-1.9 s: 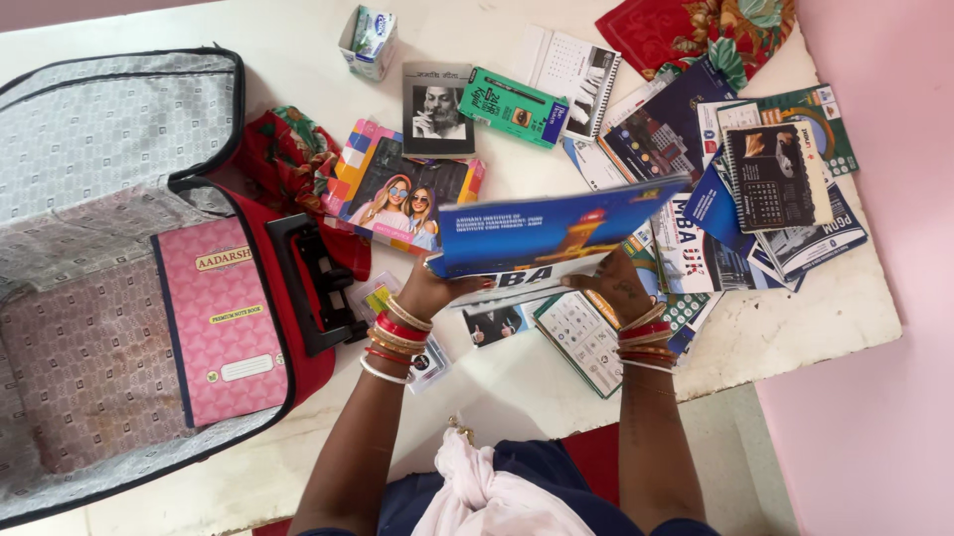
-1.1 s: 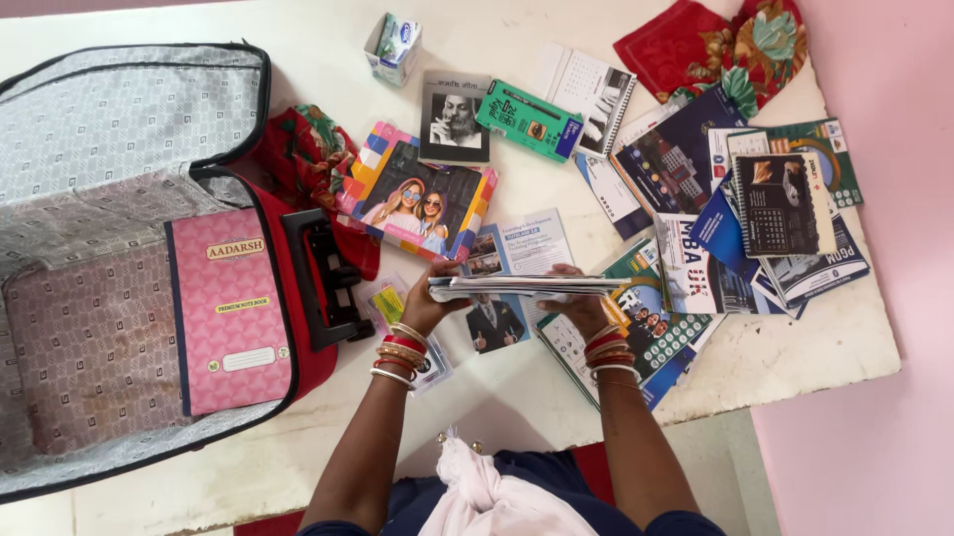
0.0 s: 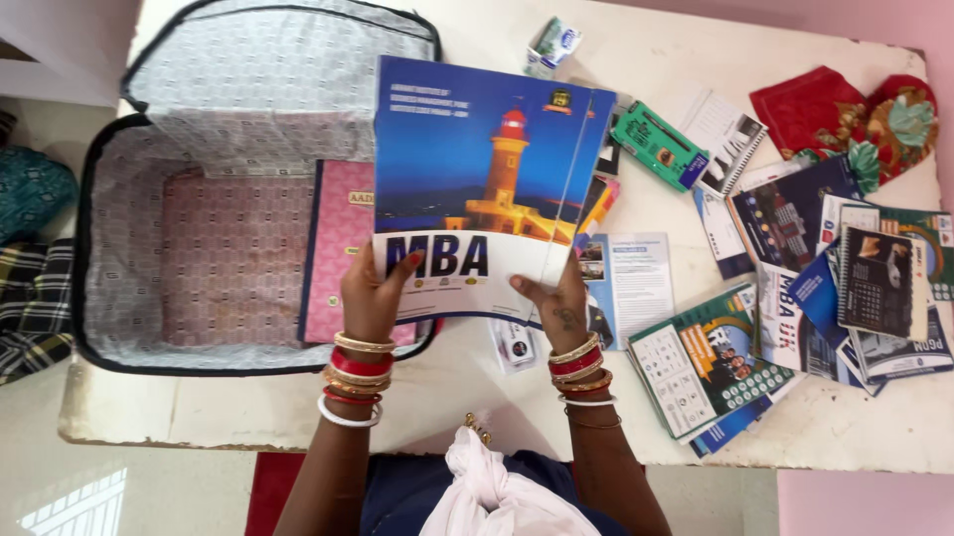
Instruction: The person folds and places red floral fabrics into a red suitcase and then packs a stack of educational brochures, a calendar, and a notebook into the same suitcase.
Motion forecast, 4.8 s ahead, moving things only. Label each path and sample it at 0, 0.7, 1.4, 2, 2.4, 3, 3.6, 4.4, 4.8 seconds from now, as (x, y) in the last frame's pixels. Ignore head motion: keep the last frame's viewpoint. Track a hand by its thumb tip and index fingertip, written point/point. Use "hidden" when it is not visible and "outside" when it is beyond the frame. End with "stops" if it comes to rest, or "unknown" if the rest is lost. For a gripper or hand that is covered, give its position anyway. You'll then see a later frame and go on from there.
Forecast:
stack of blue MBA lighthouse brochures: (480, 194) (366, 251) (364, 246) (335, 240) stops
Global MBA UK brochure: (797, 320) (797, 320) (797, 320) (797, 320) (797, 320) (792, 287) (717, 303) (684, 315) (685, 315)
dark navy university brochure: (790, 213) (790, 213) (790, 213) (790, 213) (790, 213) (790, 213) (790, 213) (794, 194) (798, 194)
green college brochure: (708, 362) (708, 362) (708, 362) (708, 362) (708, 362) (701, 338) (725, 363) (718, 379) (721, 376)
left hand: (418, 255)/(404, 241) (329, 278)/(316, 274) (339, 281)/(303, 251) (344, 240)/(315, 197) (642, 333)/(647, 286) (693, 312)/(670, 287) (641, 316)/(632, 313) (635, 330)/(628, 327) (636, 328)/(629, 326)
right hand: (511, 280)/(541, 233) (378, 305)/(424, 264) (371, 321)/(390, 311) (419, 303)/(413, 287) (680, 335)/(681, 326) (747, 312)/(749, 307) (796, 276)/(789, 277) (736, 245)/(751, 231) (740, 240)/(748, 231)

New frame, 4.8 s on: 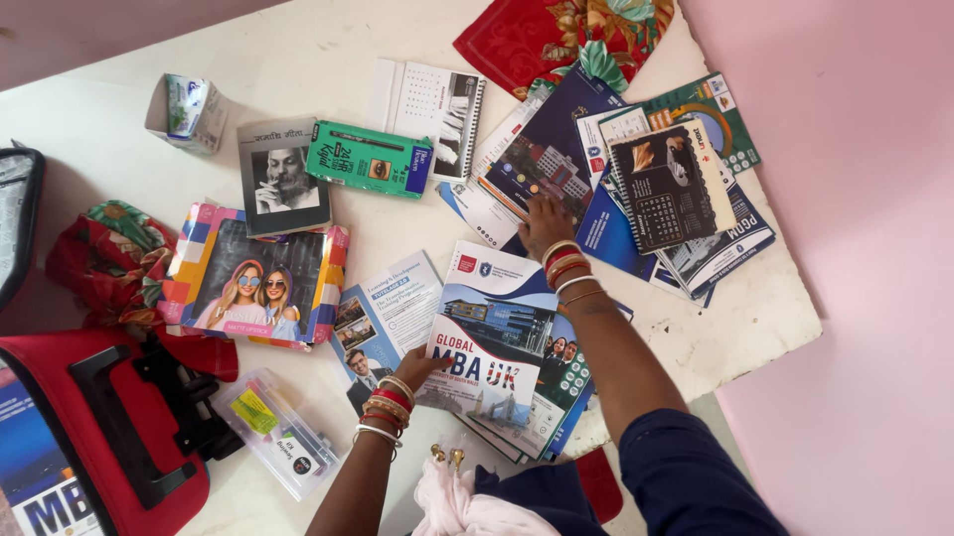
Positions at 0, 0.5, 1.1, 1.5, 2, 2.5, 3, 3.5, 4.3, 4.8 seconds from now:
Global MBA UK brochure: (489, 335) (492, 337) (466, 272) (461, 298) (460, 300) (435, 338) hidden hidden hidden hidden
dark navy university brochure: (552, 152) (558, 145) (511, 332) (505, 366) (506, 365) (492, 387) (549, 365) hidden hidden hidden
white brochure with blue edge: (486, 201) (486, 201) (486, 201) (528, 161) (544, 156) (491, 276) (474, 329) (479, 330) (486, 381) (477, 389)
green college brochure: (560, 372) (566, 365) (595, 347) (569, 400) (570, 400) (561, 404) (578, 356) (479, 419) (479, 419) (562, 387)
left hand: (451, 365)/(451, 358) (450, 363)/(451, 352) (451, 358)/(452, 337) (448, 386)/(450, 371) (452, 377)/(449, 374) (441, 370)/(442, 365) (440, 375)/(438, 355) (429, 379)/(432, 351) (458, 381)/(444, 329) (458, 381)/(438, 351)
right hand: (525, 221)/(529, 206) (540, 208)/(549, 204) (482, 386)/(488, 381) (490, 227)/(497, 217) (506, 219)/(508, 207) (515, 317)/(526, 316) (550, 369)/(567, 364) (531, 376)/(541, 344) (514, 412)/(550, 397) (527, 394)/(556, 383)

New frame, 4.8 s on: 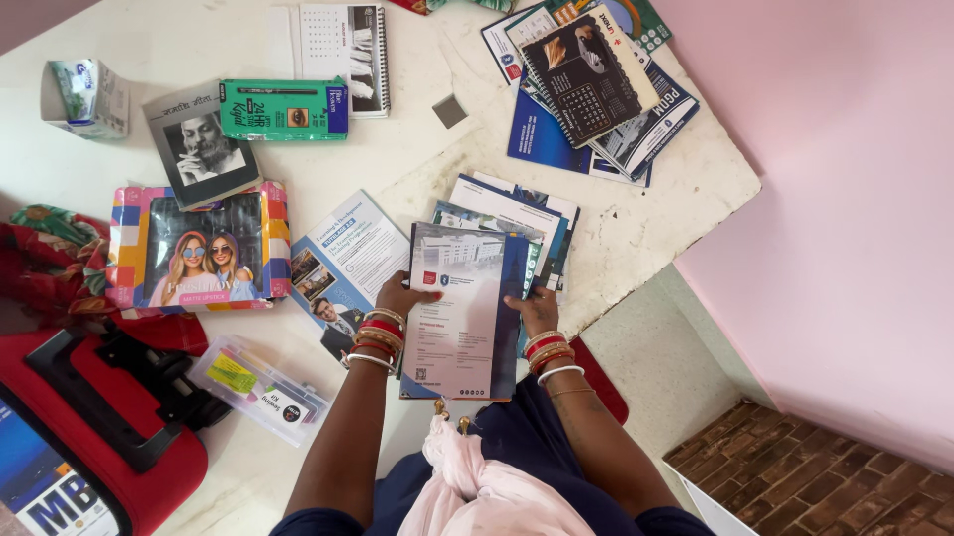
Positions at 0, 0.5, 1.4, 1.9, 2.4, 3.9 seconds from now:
white brochure with blue edge: (462, 313) (469, 304) (502, 246) (492, 249) (429, 236) (106, 386)
left hand: (440, 299)/(416, 280) (443, 297)/(414, 279) (448, 280)/(435, 260) (438, 271)/(430, 261) (377, 290)/(363, 269) (112, 414)/(30, 418)
right hand: (507, 298)/(533, 287) (507, 279)/(535, 266) (544, 259)/(551, 236) (517, 266)/(522, 246) (462, 290)/(472, 265) (143, 437)/(132, 387)

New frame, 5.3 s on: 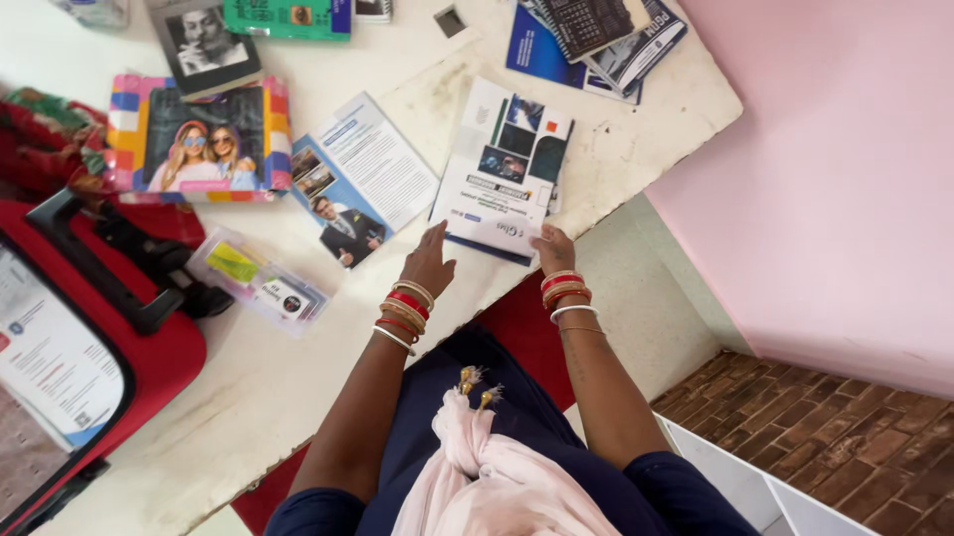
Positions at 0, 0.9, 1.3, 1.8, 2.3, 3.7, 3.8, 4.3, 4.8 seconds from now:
stack of white GIMS placement brochures: (504, 171) (525, 141) (523, 116) (535, 157) (524, 118) outside (48, 316) (109, 289) (113, 289)
left hand: (453, 263)/(441, 222) (466, 177)/(459, 174) (496, 172)/(485, 155) (505, 181)/(496, 172) (503, 169)/(488, 154) outside (18, 351)/outside (110, 319)/(41, 319) (92, 321)/(39, 319)
right hand: (527, 234)/(539, 223) (558, 196)/(560, 175) (574, 158)/(577, 136) (570, 165)/(567, 144) (576, 139)/(575, 108) (13, 306)/(17, 262) (74, 282)/(82, 249) (121, 296)/(134, 227) (130, 321)/(116, 264)

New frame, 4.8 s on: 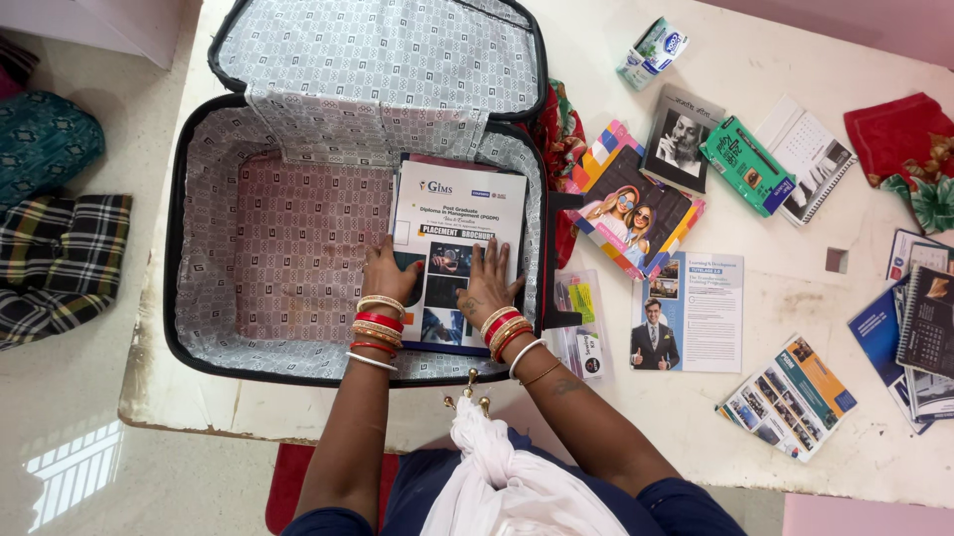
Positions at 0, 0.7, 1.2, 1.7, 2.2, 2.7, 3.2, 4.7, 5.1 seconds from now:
stack of white GIMS placement brochures: (455, 256) (455, 254) (450, 293) stops
black spiral desk calendar: (929, 320) (929, 320) (929, 320) (929, 320) (929, 320) (925, 302) (766, 270) stops
stack of navy and white PGDM leaflets: (932, 393) (932, 393) (932, 393) (932, 393) (932, 393) (932, 393) (932, 393) (832, 338) (847, 340)
left hand: (419, 266)/(383, 236) (437, 267)/(383, 230) (518, 282)/(517, 254) (671, 395)/(685, 367) (795, 393)/(804, 368) (823, 382)/(827, 361) (780, 330)/(752, 309) (814, 377)/(812, 336) (827, 373)/(811, 331)
right hand: (457, 294)/(479, 243) (461, 297)/(482, 252) (571, 322)/(563, 309) (719, 363)/(718, 349) (883, 366)/(881, 358) (911, 333)/(897, 336) (871, 350)/(856, 351) (914, 367)/(920, 387) (904, 388)/(902, 382)

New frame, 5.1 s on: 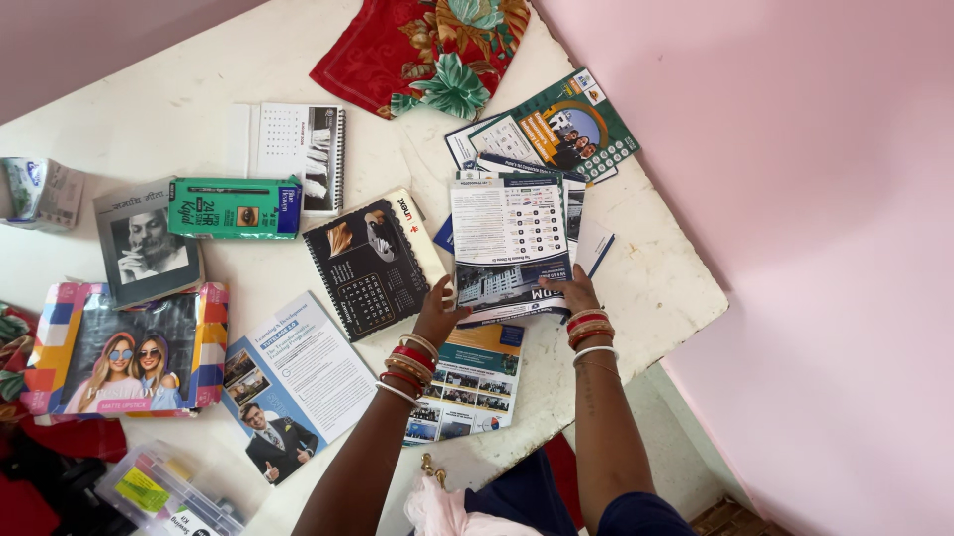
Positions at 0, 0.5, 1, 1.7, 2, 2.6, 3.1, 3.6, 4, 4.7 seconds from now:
stack of navy and white PGDM leaflets: (511, 246) (519, 287) (426, 330) (267, 430) outside outside outside outside outside outside
left hand: (473, 314)/(450, 276) (425, 296)/(427, 296) (363, 365)/(355, 341) (232, 445)/(213, 407) outside outside outside outside outside (373, 514)/(367, 458)
right hand: (540, 281)/(551, 267) (564, 314)/(572, 284) (452, 353)/(456, 328) (318, 420)/(321, 393) (56, 526)/(70, 485) outside outside outside outside (382, 470)/(378, 443)

